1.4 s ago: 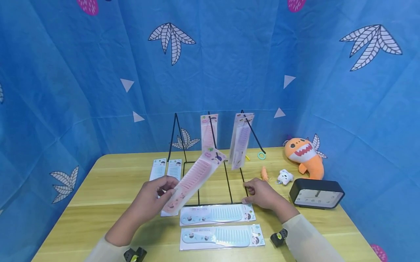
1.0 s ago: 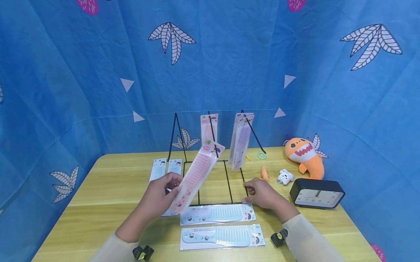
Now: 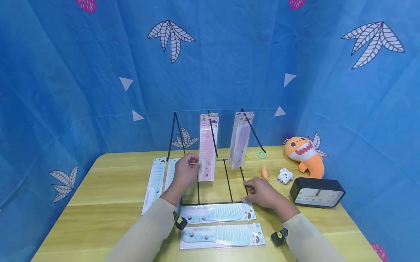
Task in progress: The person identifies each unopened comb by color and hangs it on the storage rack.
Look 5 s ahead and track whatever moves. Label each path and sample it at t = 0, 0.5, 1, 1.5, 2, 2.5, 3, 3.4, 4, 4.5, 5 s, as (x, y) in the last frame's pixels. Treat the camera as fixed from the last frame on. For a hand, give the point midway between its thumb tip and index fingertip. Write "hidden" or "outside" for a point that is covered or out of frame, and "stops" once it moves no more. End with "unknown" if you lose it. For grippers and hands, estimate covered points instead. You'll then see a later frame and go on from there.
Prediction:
light blue packaged comb: (154, 185) (154, 185) (154, 185) (154, 185) (153, 188) (151, 188) (147, 189) (138, 190) (134, 171) (138, 176) (149, 189)
left hand: (202, 161) (205, 156) (204, 156) (177, 169) (153, 188) (151, 190) (144, 190) (135, 189) (135, 177) (148, 177) (159, 185)

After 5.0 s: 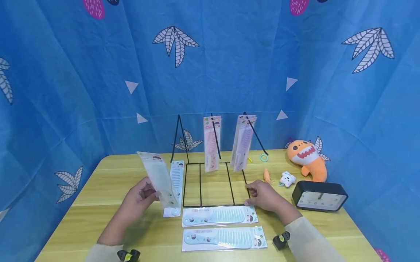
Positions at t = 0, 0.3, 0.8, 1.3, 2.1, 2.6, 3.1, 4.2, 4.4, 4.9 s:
light blue packaged comb: (159, 180) (162, 183) (170, 186) (173, 185) (177, 160) (179, 148) (180, 143) stops
light blue packaged comb: (177, 185) (177, 185) (177, 185) (177, 185) (177, 185) (177, 185) (177, 185) (176, 187) (176, 186) (165, 188)
left hand: (162, 186) (166, 188) (169, 192) (172, 193) (172, 171) (175, 160) (178, 157) (175, 179) (176, 183) (162, 186)

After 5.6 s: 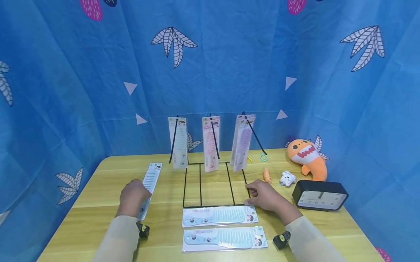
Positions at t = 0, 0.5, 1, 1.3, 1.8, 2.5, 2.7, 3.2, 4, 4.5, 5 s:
light blue packaged comb: (148, 190) (146, 191) (143, 192) (143, 187) (146, 171) (163, 182) (170, 184) (174, 183) (175, 171) (176, 157) (178, 151)
left hand: (147, 192) (146, 194) (137, 192) (138, 186) (147, 174) (167, 182) (170, 183) (173, 182) (171, 176) (172, 163) (174, 159)

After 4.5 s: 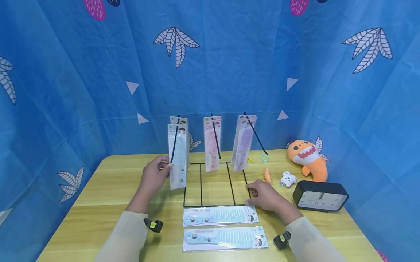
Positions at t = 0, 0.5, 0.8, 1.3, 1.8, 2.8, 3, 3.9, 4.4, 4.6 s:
light blue packaged comb: (178, 156) (179, 150) stops
left hand: (173, 163) (175, 158) (175, 155) (176, 154) (170, 161) (216, 237) (215, 238) (215, 246) (216, 242) (215, 239)

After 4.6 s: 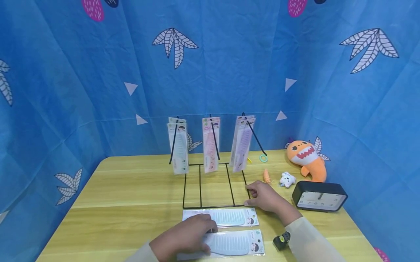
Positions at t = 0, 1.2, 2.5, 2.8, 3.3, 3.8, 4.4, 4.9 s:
light blue packaged comb: (222, 244) (202, 203) (175, 190) (176, 185) (177, 170) (179, 158) (180, 153) (179, 153)
left hand: (214, 241) (194, 207) (176, 192) (173, 192) (173, 177) (176, 165) (178, 159) (177, 161)

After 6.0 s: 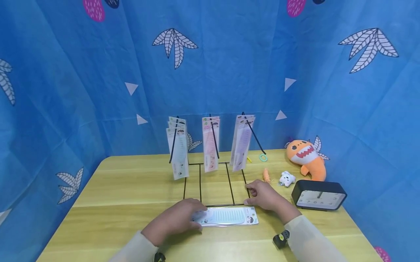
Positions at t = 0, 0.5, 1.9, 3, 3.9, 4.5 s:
light blue packaged comb: (220, 216) (220, 218) (206, 223) (187, 189) (173, 188) (174, 178)
left hand: (206, 219) (203, 226) (194, 213) (179, 198) (175, 193) (172, 190)

